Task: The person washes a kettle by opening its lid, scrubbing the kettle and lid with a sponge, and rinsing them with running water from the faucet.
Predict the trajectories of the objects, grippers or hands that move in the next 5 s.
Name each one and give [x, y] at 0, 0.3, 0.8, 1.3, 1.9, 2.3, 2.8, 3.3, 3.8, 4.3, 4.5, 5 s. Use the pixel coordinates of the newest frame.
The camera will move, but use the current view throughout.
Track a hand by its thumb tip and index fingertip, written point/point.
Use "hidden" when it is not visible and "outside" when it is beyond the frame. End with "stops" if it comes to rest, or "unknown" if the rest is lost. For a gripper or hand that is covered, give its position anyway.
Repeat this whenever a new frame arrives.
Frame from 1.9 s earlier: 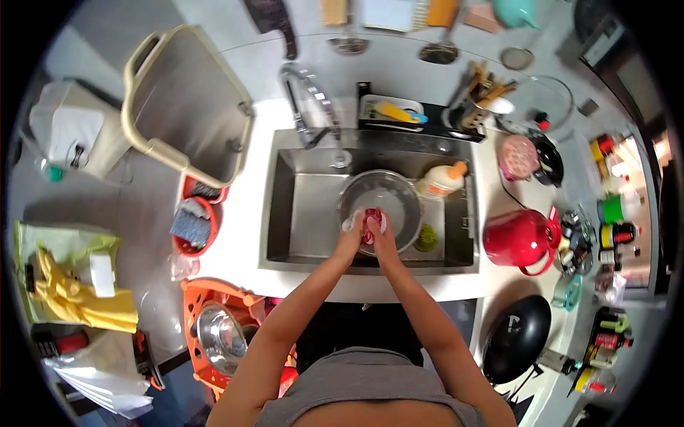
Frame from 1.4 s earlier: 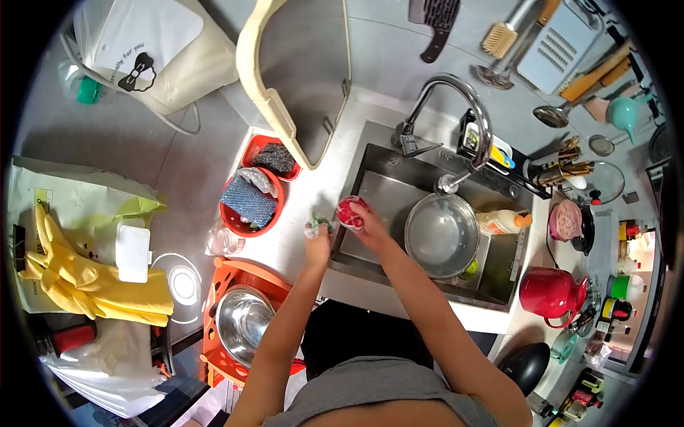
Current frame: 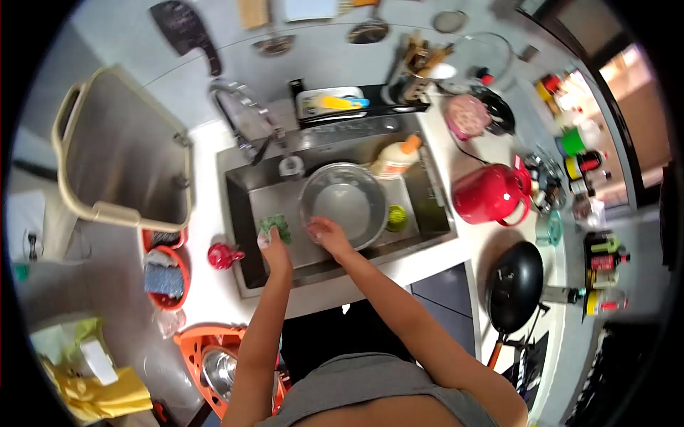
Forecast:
red kettle: [489, 193] [489, 193] [492, 191] [495, 194] [500, 200] [498, 195] [491, 201] [489, 207] [499, 211] [503, 213] [495, 211] [489, 206]
green sponge: [274, 228] [416, 195] [483, 167] [484, 172] [497, 175] [489, 190] [487, 171] [472, 183] [495, 185] [509, 187] [505, 178] [478, 178]
left hand: [273, 226]/[272, 223] [412, 195]/[413, 194] [490, 172]/[491, 161] [491, 172]/[494, 165] [501, 177]/[500, 168] [495, 196]/[493, 181] [492, 173]/[490, 172] [478, 182]/[481, 177] [501, 186]/[506, 182] [514, 202]/[521, 188] [510, 184]/[511, 182] [483, 178]/[487, 179]
right hand: [314, 232]/[310, 221] [465, 226]/[470, 222] [527, 201]/[517, 210] [532, 204]/[522, 216] [537, 205]/[525, 218] [537, 205]/[525, 217] [536, 203]/[527, 216] [542, 196]/[532, 205] [539, 208]/[528, 203] [531, 216]/[530, 204] [511, 211]/[534, 202] [511, 211]/[525, 188]

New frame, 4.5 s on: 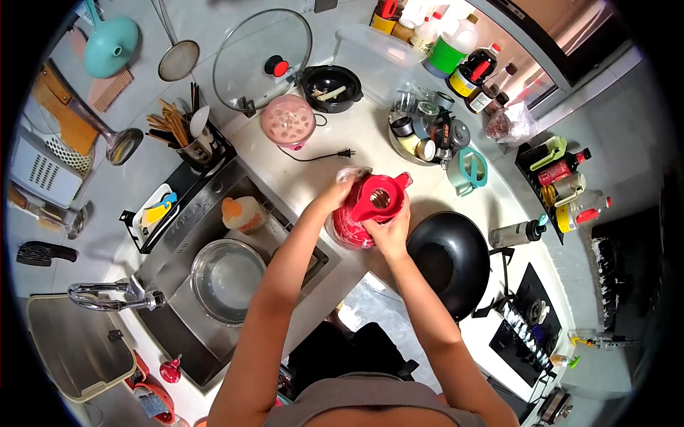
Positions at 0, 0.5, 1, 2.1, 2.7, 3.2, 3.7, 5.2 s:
red kettle: [366, 210] [354, 207] [356, 208] [353, 207] [349, 209] [358, 209] [370, 206] [365, 207]
green sponge: [348, 174] [319, 192] [321, 191] [313, 206] [318, 234] [315, 199] [354, 177] [307, 217]
left hand: [357, 179]/[363, 171] [323, 190]/[333, 184] [329, 183]/[341, 182] [316, 207]/[323, 193] [321, 227]/[317, 213] [325, 193]/[327, 184] [358, 176]/[365, 170] [285, 209]/[299, 207]
right hand: [363, 220]/[395, 187] [359, 224]/[373, 177] [368, 223]/[381, 179] [356, 226]/[373, 184] [355, 224]/[373, 186] [367, 222]/[378, 183] [367, 218]/[383, 184] [352, 229]/[356, 217]

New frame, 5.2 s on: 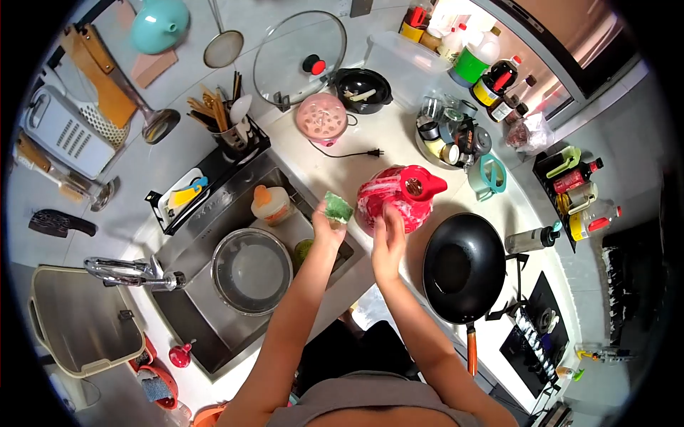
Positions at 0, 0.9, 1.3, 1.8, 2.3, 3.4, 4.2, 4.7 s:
red kettle: [398, 199] [301, 207] [296, 201] [279, 224] [270, 240] [269, 272] [356, 267] [366, 256]
green sponge: [338, 208] [241, 234] [240, 269] [227, 258] [223, 284] [250, 262] [355, 244] [384, 264]
left hand: [317, 199]/[331, 198] [240, 230]/[255, 218] [255, 270]/[232, 253] [227, 260]/[234, 245] [222, 284]/[215, 266] [253, 258]/[254, 248] [369, 253]/[369, 236] [384, 274]/[392, 256]
right hand: [384, 218]/[389, 208] [378, 176]/[372, 213] [347, 199]/[334, 206] [333, 218]/[313, 228] [320, 230]/[315, 249] [287, 258]/[302, 286] [410, 249]/[410, 278] [424, 242]/[423, 261]

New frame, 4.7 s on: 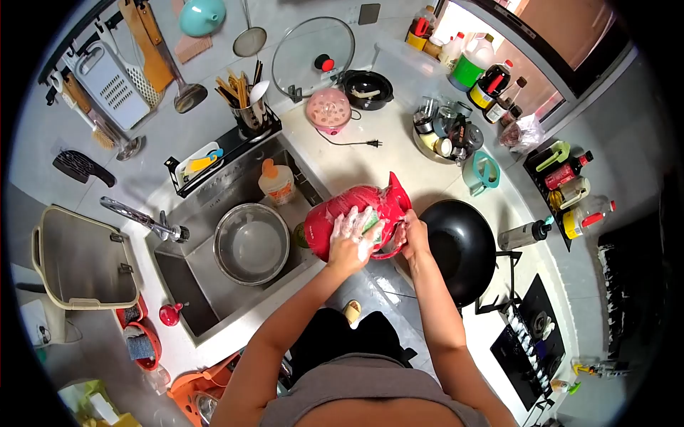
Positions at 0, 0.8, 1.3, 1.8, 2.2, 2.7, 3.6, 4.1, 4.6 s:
green sponge: [369, 224] [308, 238] [298, 227] [347, 213] [349, 208] [335, 213] [350, 198] [364, 193] [338, 190]
left hand: [368, 235]/[375, 216] [310, 231]/[320, 227] [297, 212]/[313, 208] [355, 223]/[353, 198] [350, 213]/[353, 202] [345, 210]/[347, 200] [347, 203]/[364, 192] [363, 201]/[366, 190] [346, 196]/[343, 182]
right hand: [407, 210]/[406, 227] [411, 213]/[404, 221] [406, 214]/[405, 228] [392, 225]/[387, 241] [393, 224]/[390, 237] [393, 213]/[391, 234] [394, 209]/[388, 229] [389, 209]/[382, 226] [388, 209]/[381, 225]

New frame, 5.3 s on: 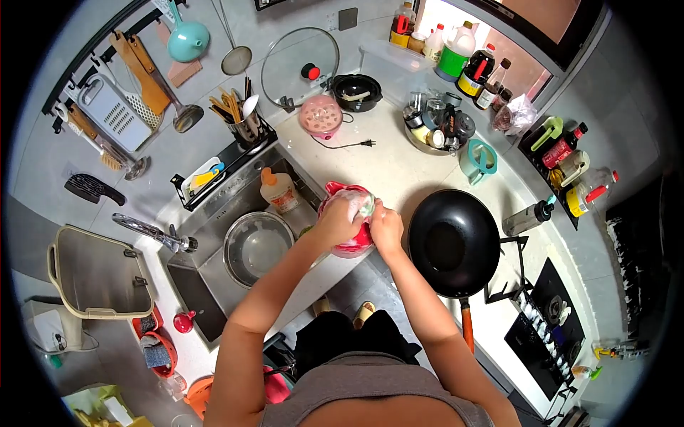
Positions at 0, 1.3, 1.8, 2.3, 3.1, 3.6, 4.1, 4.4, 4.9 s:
red kettle: [348, 226] [341, 222] [338, 220] [341, 222] [297, 225] [256, 245] [243, 247] [245, 244] [255, 238]
green sponge: [363, 205] [310, 218] [316, 225] [309, 204] [264, 232] [236, 243] [236, 263] [253, 260] [265, 237]
left hand: [358, 213]/[364, 201] [319, 211]/[321, 207] [316, 223]/[314, 213] [309, 201]/[316, 196] [260, 235]/[258, 224] [227, 249]/[229, 235] [229, 260]/[229, 259] [244, 258]/[243, 257] [245, 235]/[247, 229]
right hand: [377, 201]/[373, 217] [367, 202]/[371, 229] [370, 203]/[371, 229] [405, 201]/[396, 222] [352, 196]/[339, 222] [290, 218]/[288, 246] [271, 221]/[266, 239] stops

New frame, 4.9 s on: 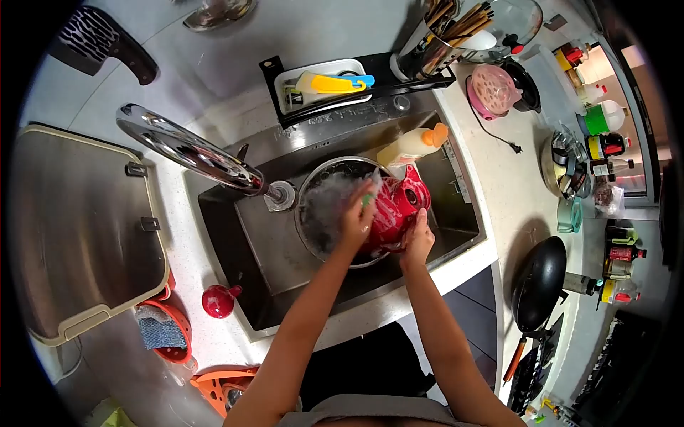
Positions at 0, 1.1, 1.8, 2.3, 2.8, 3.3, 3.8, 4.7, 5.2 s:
red kettle: [390, 213] [376, 219] [387, 222] [362, 233] [328, 236] [381, 237] [435, 232] [279, 246] [289, 238]
green sponge: [367, 197] [384, 245] [327, 200] [309, 236] [285, 247] [285, 247] [285, 247] hidden hidden
steel bowl: [346, 210] [346, 210] [346, 210] [346, 210] [346, 210] [347, 210] [372, 206] [388, 221] [388, 221]
left hand: [371, 201]/[373, 192] [388, 240]/[394, 235] [330, 196]/[334, 199] [302, 247]/[304, 229] [250, 221]/[243, 208] [295, 215]/[289, 208] [334, 234]/[327, 230] [249, 163]/[247, 158] [279, 209]/[280, 186]
right hand: [425, 210]/[416, 231] [434, 217]/[421, 228] [438, 217]/[425, 236] [386, 195]/[375, 204] [382, 185]/[369, 195] [440, 214]/[425, 227] [486, 219]/[472, 232] [322, 201]/[307, 219] [314, 187]/[300, 192]

